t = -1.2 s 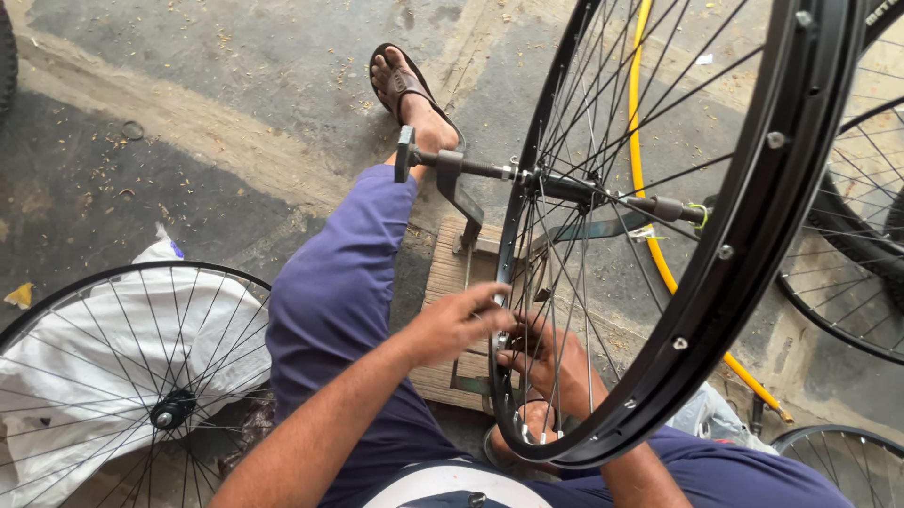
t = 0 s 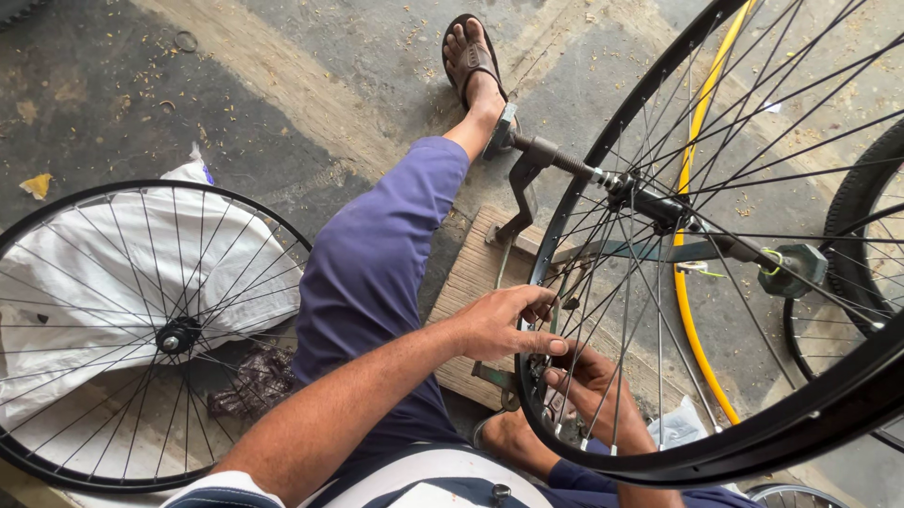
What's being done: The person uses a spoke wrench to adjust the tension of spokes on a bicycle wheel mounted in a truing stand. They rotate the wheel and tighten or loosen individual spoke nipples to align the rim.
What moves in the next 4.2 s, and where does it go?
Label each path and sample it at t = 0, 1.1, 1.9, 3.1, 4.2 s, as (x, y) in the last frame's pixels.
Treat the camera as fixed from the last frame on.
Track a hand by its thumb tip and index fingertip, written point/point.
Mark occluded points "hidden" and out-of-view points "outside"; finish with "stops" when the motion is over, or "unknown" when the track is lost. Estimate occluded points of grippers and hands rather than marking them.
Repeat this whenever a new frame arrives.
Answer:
black spoked bicycle wheel: (720, 240) (714, 230) (719, 240) (692, 255) (687, 261)
small metal spoke wrench: (544, 370) (539, 365) (542, 346) (530, 336) (581, 320)
left hand: (562, 353)/(550, 301) (560, 351)/(549, 298) (552, 359)/(540, 312) (544, 358)/(534, 313) (480, 420)/(495, 391)
right hand: (550, 373)/(547, 349) (545, 378)/(545, 359) (543, 351)/(542, 332) (522, 348)/(521, 323) (569, 322)/(599, 303)

